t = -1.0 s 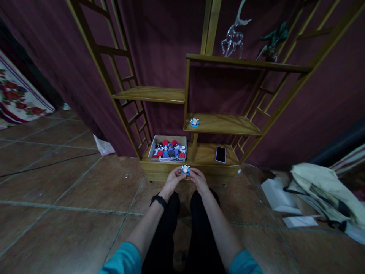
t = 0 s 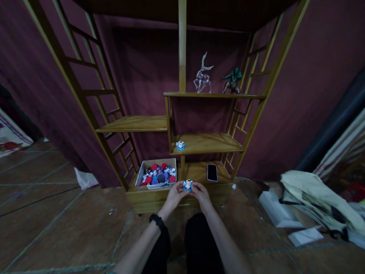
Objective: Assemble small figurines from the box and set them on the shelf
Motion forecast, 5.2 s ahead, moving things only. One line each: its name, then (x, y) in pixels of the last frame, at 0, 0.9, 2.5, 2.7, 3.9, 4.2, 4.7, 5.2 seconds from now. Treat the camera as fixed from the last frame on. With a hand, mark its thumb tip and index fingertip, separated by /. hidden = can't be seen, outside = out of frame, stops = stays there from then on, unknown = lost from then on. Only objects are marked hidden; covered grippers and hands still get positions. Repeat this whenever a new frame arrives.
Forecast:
small blue and white figurine on a blue base: (188, 185) (222, 142) (235, 141) (235, 141) (234, 142) stops
left hand: (190, 192)/(186, 184) (224, 148)/(222, 142) (237, 147)/(235, 141) (237, 147)/(235, 141) (232, 146)/(233, 143) (230, 147)/(232, 140) (195, 188)/(203, 184) (140, 174)/(138, 172)
right hand: (192, 186)/(191, 185) (225, 142)/(226, 142) (238, 145)/(235, 143) (240, 145)/(236, 143) (240, 147)/(235, 141) (240, 148)/(238, 141) (215, 176)/(214, 172) (165, 177)/(161, 177)

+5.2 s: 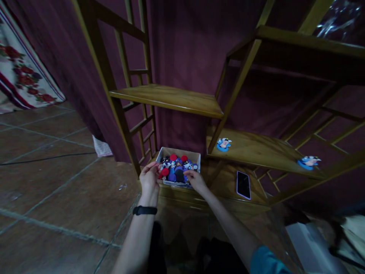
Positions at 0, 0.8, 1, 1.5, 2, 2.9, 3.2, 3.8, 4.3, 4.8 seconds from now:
left hand: (160, 166)/(158, 163) (148, 164)/(145, 159) (147, 164)/(144, 159) (146, 163)/(143, 158) (145, 163)/(142, 158) (152, 161)/(150, 157) stops
right hand: (188, 176)/(183, 174) (177, 170)/(176, 167) (185, 170)/(183, 166) (165, 171)/(162, 165) (184, 168)/(180, 165) (176, 172)/(171, 168) (190, 169)/(186, 163) (177, 171)/(175, 166) (183, 172)/(179, 172) (174, 180)/(173, 176)

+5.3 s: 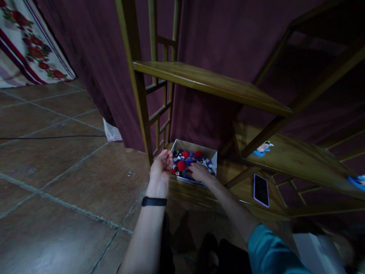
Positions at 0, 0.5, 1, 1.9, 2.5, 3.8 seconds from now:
round light-blue figurine base: hidden hidden (184, 157) (176, 153) stops
left hand: (168, 155)/(166, 151) (170, 155)/(168, 151) (188, 158)/(186, 154) (177, 156)/(176, 151) (177, 156)/(176, 152) (179, 156)/(179, 151)
right hand: (188, 174)/(186, 171) (188, 171)/(187, 168) (188, 151)/(188, 151) (194, 166)/(188, 161) (206, 166)/(204, 163) (204, 169)/(203, 165)

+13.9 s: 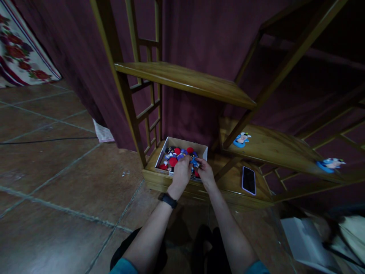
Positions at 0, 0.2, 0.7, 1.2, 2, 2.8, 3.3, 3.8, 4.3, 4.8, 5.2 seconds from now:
left hand: (190, 165)/(193, 162) (190, 165)/(192, 162) (193, 166)/(195, 163) (195, 167)/(198, 165) (197, 169)/(199, 167) (200, 169)/(203, 166) (195, 162)/(194, 160) stops
right hand: (193, 167)/(195, 160) (193, 167)/(194, 160) (195, 168)/(196, 160) (197, 169)/(197, 161) (197, 170)/(198, 164) (200, 167)/(201, 162) (199, 166)/(199, 159) (199, 162)/(198, 162) stops

